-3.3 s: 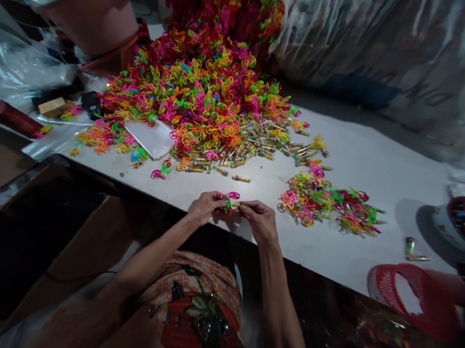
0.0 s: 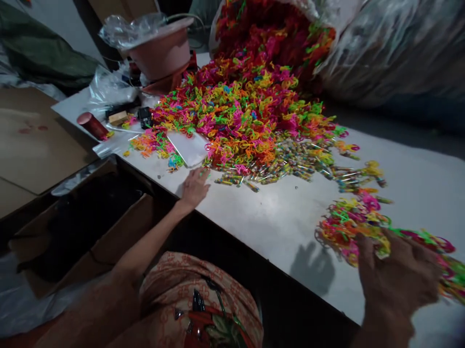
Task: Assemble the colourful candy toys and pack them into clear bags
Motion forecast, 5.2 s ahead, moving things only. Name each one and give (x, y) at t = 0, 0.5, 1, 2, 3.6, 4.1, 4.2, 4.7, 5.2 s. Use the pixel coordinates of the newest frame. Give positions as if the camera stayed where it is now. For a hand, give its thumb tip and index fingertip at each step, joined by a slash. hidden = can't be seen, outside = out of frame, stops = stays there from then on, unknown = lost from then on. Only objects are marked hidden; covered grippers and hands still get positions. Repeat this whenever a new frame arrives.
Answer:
green toy bicycle with red and pink wheels: (202, 177) (203, 177) (237, 203) (258, 225) hidden hidden hidden hidden hidden
pink toy bicycle with red and yellow wheels: hidden hidden hidden hidden hidden (250, 220) (249, 218) (261, 223) (260, 225)
small candy tube: hidden hidden (245, 205) (257, 223) hidden hidden hidden hidden hidden
small candy tube: hidden hidden hidden hidden (276, 215) (265, 226) (262, 225) (270, 227) (269, 227)
left hand: (215, 188)/(217, 176) (207, 182)/(207, 178) (239, 203)/(233, 203) (254, 221)/(247, 219) unknown
right hand: (344, 226)/(348, 223) (236, 172)/(233, 172) (247, 205)/(242, 204) (263, 222)/(259, 221) (271, 213)/(275, 216) (267, 226)/(264, 224) (266, 227)/(263, 223) (269, 226)/(269, 224) (273, 226)/(272, 226)

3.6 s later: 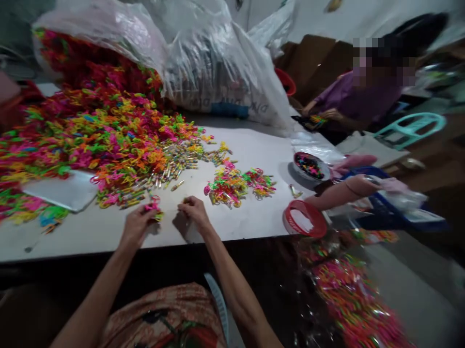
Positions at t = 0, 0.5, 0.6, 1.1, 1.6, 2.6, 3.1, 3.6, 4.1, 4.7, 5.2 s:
pink toy bicycle with red and yellow wheels: hidden (170, 220) (168, 219) (180, 216) (179, 219) (234, 212) stops
pink toy bicycle with yellow and red wheels: hidden hidden hidden hidden hidden hidden (107, 212) (134, 222) (160, 229) stops
small candy tube: (182, 204) (173, 217) (170, 218) (176, 216) (174, 216) hidden hidden hidden hidden hidden hidden
right hand: (177, 205)/(181, 205) (173, 216)/(174, 217) (171, 217)/(172, 216) (174, 215)/(177, 214) (174, 214)/(177, 214) (185, 187)/(188, 179) (146, 195)/(144, 196) (157, 217)/(158, 215) (162, 224)/(164, 222) (165, 226)/(166, 226) (169, 225)/(173, 228)

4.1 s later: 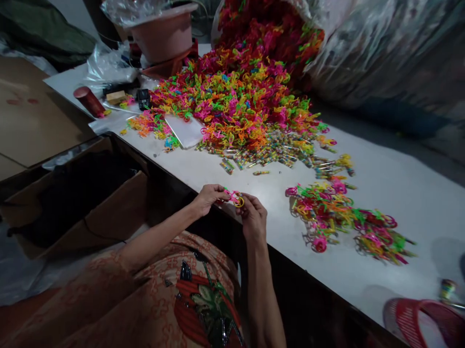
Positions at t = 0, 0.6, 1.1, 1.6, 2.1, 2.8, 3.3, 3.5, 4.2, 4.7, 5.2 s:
pink toy bicycle with yellow and red wheels: (234, 198) (235, 196) (238, 198) (234, 192) (237, 191) (239, 193) (303, 204) hidden hidden hidden hidden
handful of candy tubes: hidden hidden hidden hidden hidden hidden hidden hidden (241, 170) (245, 194) (263, 172)
left hand: (234, 197)/(226, 193) (234, 197)/(231, 194) (241, 201)/(235, 201) (240, 195)/(233, 196) (241, 190)/(234, 193) (244, 193)/(237, 197) (241, 176)/(244, 170) (215, 149)/(221, 152) (219, 170)/(225, 165) (220, 170)/(223, 171) (231, 197)/(233, 197)
right hand: (240, 195)/(240, 195) (244, 199)/(243, 199) (249, 200)/(247, 206) (244, 194)/(242, 200) (245, 191)/(245, 197) (249, 195)/(247, 203) (314, 204)/(314, 204) (282, 179)/(281, 175) (238, 167)/(240, 177) (242, 194)/(240, 193) (263, 170)/(258, 175)

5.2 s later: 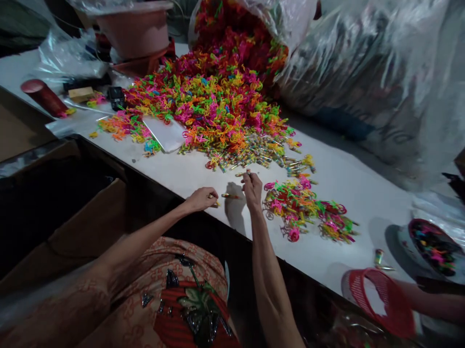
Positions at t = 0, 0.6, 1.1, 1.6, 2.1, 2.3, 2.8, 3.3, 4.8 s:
yellow and pink toy bicycle: hidden hidden hidden (208, 165) (217, 195) (220, 196) (226, 201) (236, 202) hidden
handful of candy tubes: (243, 175) (227, 190) (238, 190) (239, 192) (233, 200) (236, 200) (241, 205) (254, 209) (240, 196)
left hand: (215, 200)/(218, 201) (227, 187)/(224, 192) (219, 161)/(216, 158) (209, 163)/(212, 155) (220, 196)/(217, 190) (225, 198)/(220, 192) (230, 201)/(223, 198) (234, 199)/(232, 195) (228, 193)/(227, 183)
right hand: (244, 173)/(239, 178) (225, 191)/(226, 197) (237, 182)/(234, 186) (233, 190)/(232, 192) (226, 205)/(227, 204) (230, 204)/(231, 204) (233, 209)/(237, 207) (250, 212)/(250, 210) (234, 194)/(233, 194)

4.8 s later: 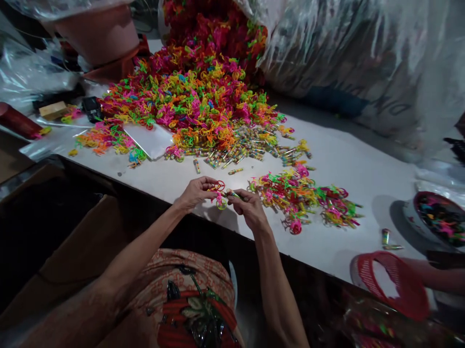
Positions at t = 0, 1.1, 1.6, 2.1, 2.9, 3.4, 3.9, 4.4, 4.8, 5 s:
pink toy bicycle with red and green wheels: (219, 195) (231, 208) (240, 196) hidden hidden hidden hidden hidden hidden hidden
pink toy bicycle with lime wheel: hidden hidden hidden hidden (200, 180) (213, 193) (215, 197) (220, 206) (225, 204) (226, 206)
handful of candy tubes: (234, 196) (249, 210) (261, 203) (243, 181) (236, 189) (220, 197) (223, 198) (227, 202) (236, 198) (233, 200)
left hand: (221, 196)/(219, 184) (234, 206)/(234, 199) (227, 192)/(228, 179) (188, 151)/(190, 148) (203, 178)/(200, 176) (216, 192)/(215, 183) (218, 195)/(218, 186) (223, 207)/(222, 197) (228, 201)/(225, 194) (228, 202)/(226, 195)
right hand: (227, 195)/(226, 195) (240, 208)/(239, 208) (259, 200)/(256, 199) (237, 182)/(237, 177) (232, 186)/(232, 191) (217, 196)/(215, 193) (223, 196)/(221, 195) (225, 198)/(224, 200) (238, 194)/(235, 198) (235, 196)/(233, 200)

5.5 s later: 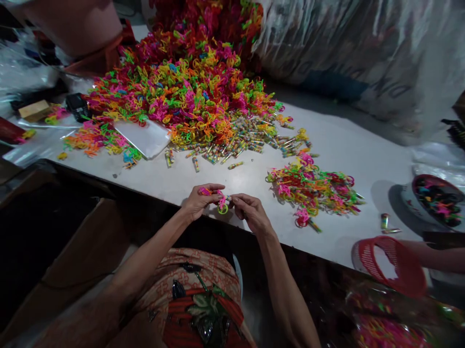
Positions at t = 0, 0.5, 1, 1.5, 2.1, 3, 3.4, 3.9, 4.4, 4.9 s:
left hand: (226, 198)/(224, 189) (222, 199)/(220, 193) (221, 200)/(222, 197) (224, 199)/(222, 190) (225, 197)/(220, 189) (223, 194)/(219, 184) (223, 193)/(220, 188) (229, 188)/(227, 185) (231, 195)/(229, 188) (171, 152)/(174, 150)
right hand: (232, 198)/(228, 200) (225, 200)/(223, 205) (225, 191)/(225, 188) (229, 193)/(231, 196) (230, 191)/(232, 194) (225, 198)/(223, 200) (223, 196)/(226, 199) (232, 191)/(234, 195) (231, 194)/(233, 198) (288, 177)/(292, 172)

